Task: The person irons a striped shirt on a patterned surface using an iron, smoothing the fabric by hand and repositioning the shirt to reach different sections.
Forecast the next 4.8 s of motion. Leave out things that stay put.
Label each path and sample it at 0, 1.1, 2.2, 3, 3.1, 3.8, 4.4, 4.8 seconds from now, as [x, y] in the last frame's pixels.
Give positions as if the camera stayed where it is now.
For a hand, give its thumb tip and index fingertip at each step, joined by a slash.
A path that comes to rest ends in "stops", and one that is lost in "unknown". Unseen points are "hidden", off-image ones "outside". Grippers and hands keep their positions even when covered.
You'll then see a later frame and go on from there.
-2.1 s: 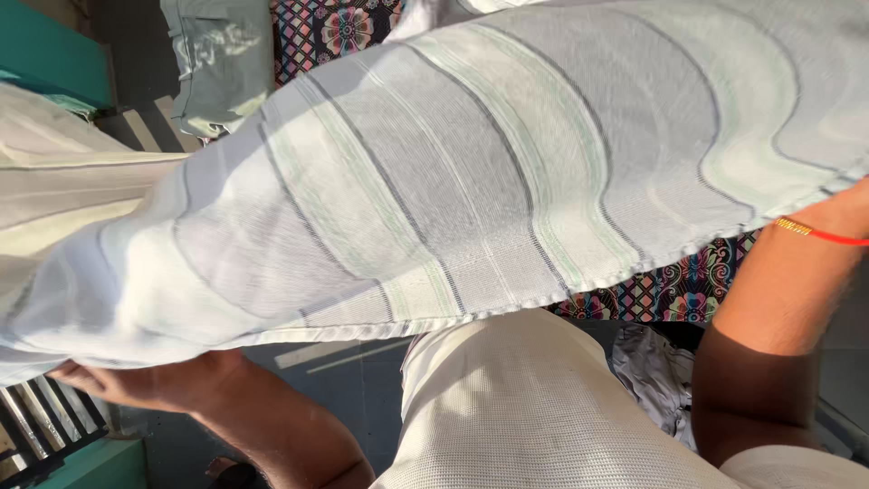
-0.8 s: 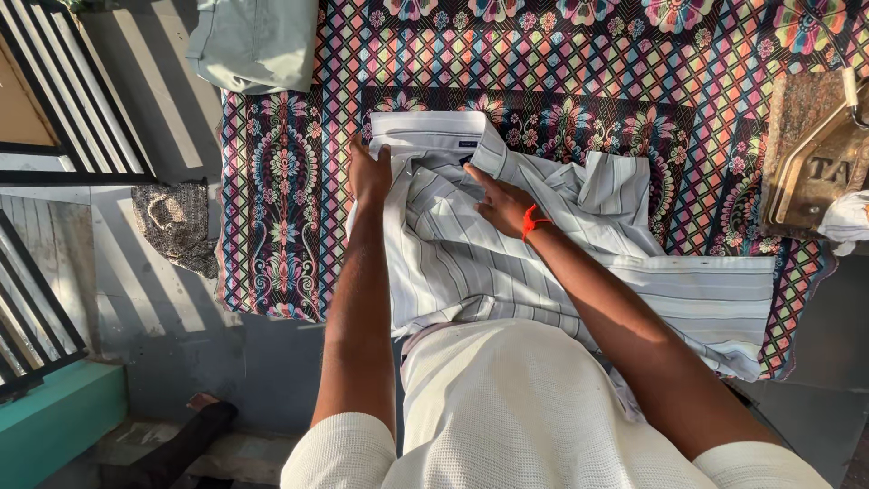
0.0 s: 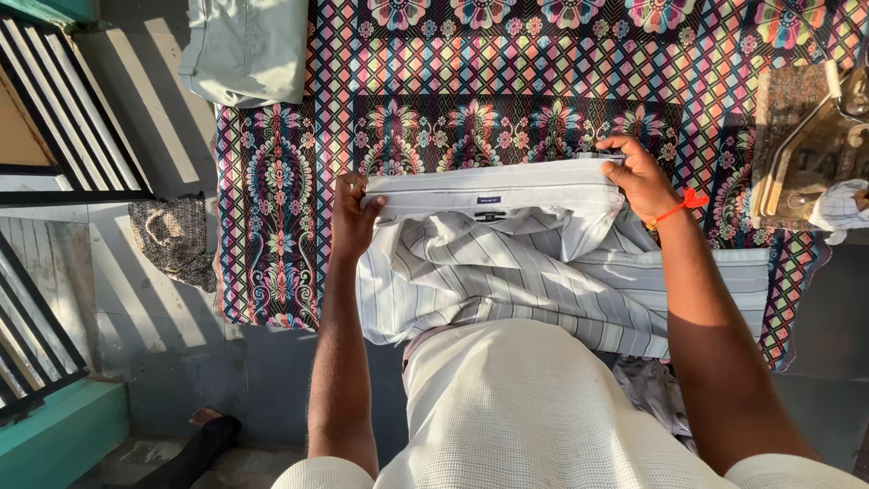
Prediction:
grey and white striped shirt: [523, 265] [557, 298] [535, 265] [547, 278] [550, 277] [582, 284] [471, 349] [540, 245]
left hand: [382, 196]/[363, 177] [407, 234]/[401, 233] [478, 364]/[474, 356] [482, 338]/[474, 327] [486, 344]/[476, 336] [447, 357]/[448, 364] outside/[570, 467] [603, 352]/[615, 326]
right hand: [603, 168]/[601, 149] [608, 214]/[621, 211] [706, 366]/[702, 365] [693, 369]/[674, 385] [706, 368]/[688, 382] outside unknown

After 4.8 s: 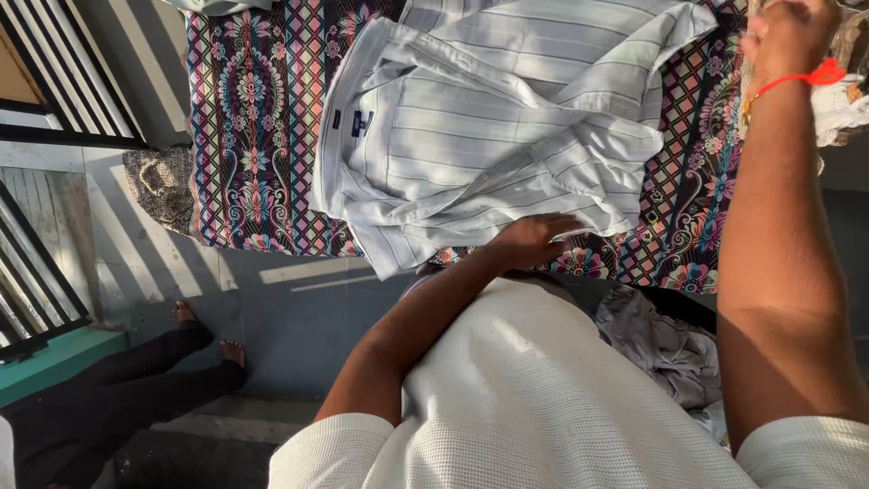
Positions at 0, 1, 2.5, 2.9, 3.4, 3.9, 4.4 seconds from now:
grey and white striped shirt: [496, 129] [520, 156] [536, 127] [528, 116] [501, 42] [492, 66] [499, 112]
left hand: [561, 245]/[575, 216] [367, 240]/[363, 257] outside outside outside [330, 136]/[324, 142] [342, 159]/[328, 168]

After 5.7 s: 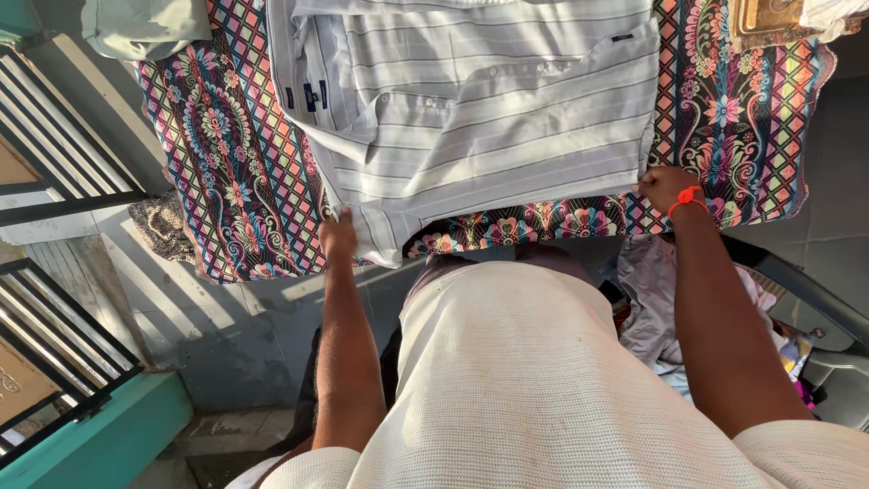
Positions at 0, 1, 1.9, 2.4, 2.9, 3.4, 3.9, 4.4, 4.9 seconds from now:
grey and white striped shirt: [482, 88] [484, 69] [484, 81] [481, 87] [474, 83] [476, 90] [466, 93] [463, 83] [453, 103]
left hand: [341, 202]/[340, 219] [315, 175]/[317, 183] [283, 69]/[262, 73] [262, 21]/[246, 9] [332, 19]/[326, 14] [337, 6]/[324, 2] [325, 13]/[303, 3] [410, 134]/[397, 108] [336, 182]/[320, 180]
right hand: [632, 181]/[642, 185] [628, 168]/[643, 179] [642, 13]/[664, 11] outside outside outside outside [566, 88]/[582, 54] [624, 146]/[639, 143]

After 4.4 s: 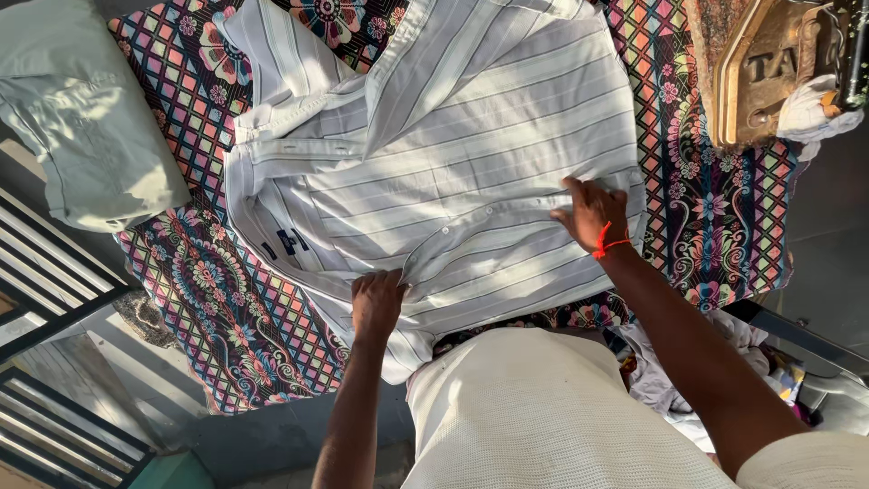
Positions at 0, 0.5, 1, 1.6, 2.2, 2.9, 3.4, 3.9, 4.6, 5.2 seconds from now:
grey and white striped shirt: [441, 177] [443, 217] [462, 215] [445, 199] stops
brass electric iron with black handle: [781, 68] [781, 68] [781, 68] [781, 68] [781, 68] [781, 68] [781, 68] [781, 68] [781, 68] [718, 115]
left hand: [408, 287]/[390, 261] [341, 331]/[324, 329] [350, 342]/[345, 352] [418, 259]/[383, 230] [414, 200]/[377, 175] [348, 166]/[315, 157] [340, 158]/[302, 146] [465, 277]/[435, 248] [465, 254]/[394, 198] [465, 261]/[397, 199]
right hand: [554, 214]/[566, 181] [615, 248]/[628, 242] [621, 265]/[643, 262] [474, 293]/[474, 257] [501, 189]/[511, 147] [514, 65]/[535, 25] [417, 269]/[414, 228] [485, 278]/[498, 241] [766, 120]/[776, 107] [729, 103]/[737, 109]

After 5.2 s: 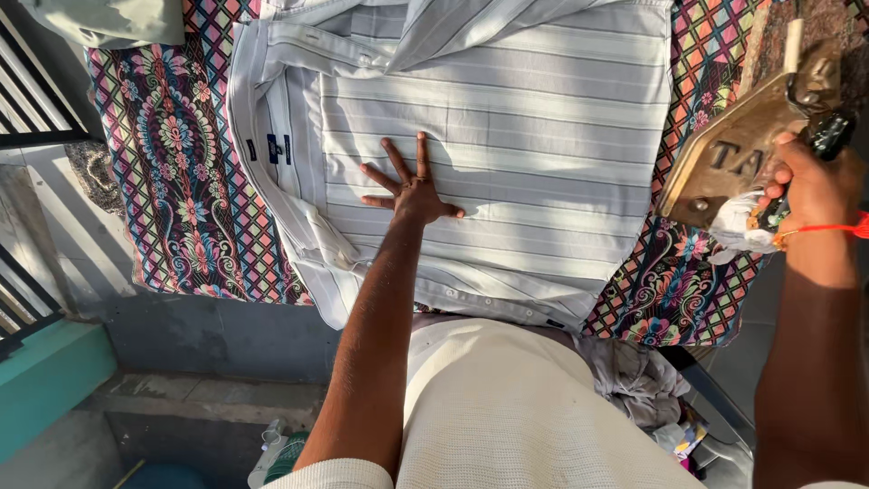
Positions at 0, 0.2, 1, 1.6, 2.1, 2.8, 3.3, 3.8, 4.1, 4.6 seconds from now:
grey and white striped shirt: [462, 156] [462, 156] [462, 156] [462, 156] [461, 103] [450, 103] [429, 85] [417, 77] [424, 91] [453, 151]
brass electric iron with black handle: [760, 156] [618, 201] [560, 131] [569, 239] [569, 243] [565, 241] [582, 212] [607, 161] [618, 142] [621, 74]
left hand: [464, 220]/[419, 135] [464, 219]/[420, 133] [453, 163]/[418, 129] [506, 142]/[502, 107] [639, 173]/[630, 150] [620, 160]/[631, 162] [637, 78]/[645, 79] [630, 36]/[628, 31] [669, 3]/[667, 8] [486, 150]/[477, 107]
right hand: [777, 144]/[782, 154] [634, 195]/[642, 208] [548, 118]/[568, 138] [568, 234]/[580, 234] [565, 233]/[577, 235] [563, 231]/[573, 233] [584, 200]/[594, 203] [613, 145]/[622, 148] [625, 127]/[632, 132] [636, 36]/[644, 58]

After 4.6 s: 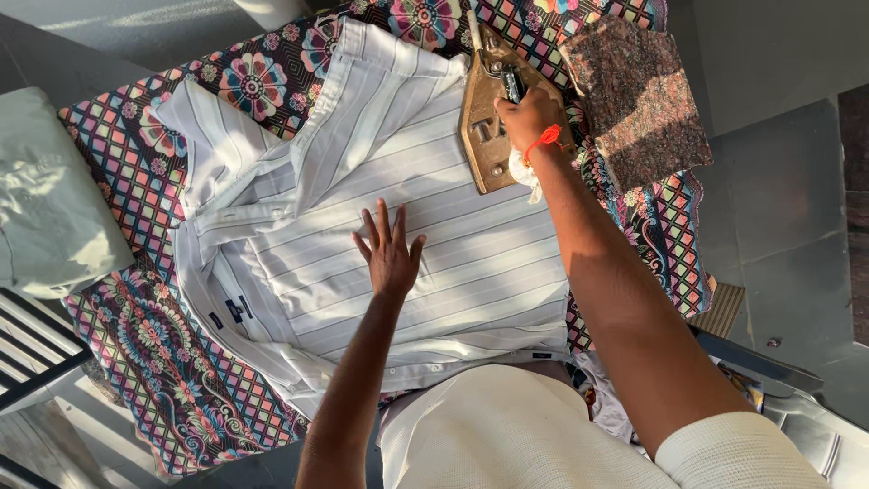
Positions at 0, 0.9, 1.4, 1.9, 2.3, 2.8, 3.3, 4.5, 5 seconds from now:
grey and white striped shirt: [380, 231] [380, 231] [380, 231] [380, 231] [380, 231] [345, 274] [366, 247] [427, 192] [427, 192]
brass electric iron with black handle: [513, 120] [504, 245] [495, 202] [465, 187] [445, 215] [480, 268] [389, 300] [458, 302] [396, 280]
right hand: [497, 99]/[515, 110] [483, 238]/[498, 241] [469, 199]/[485, 210] [440, 167]/[458, 183] [445, 207]/[457, 213] [486, 287]/[492, 267] [393, 321]/[405, 302] [462, 320]/[458, 300] [405, 304]/[400, 282]

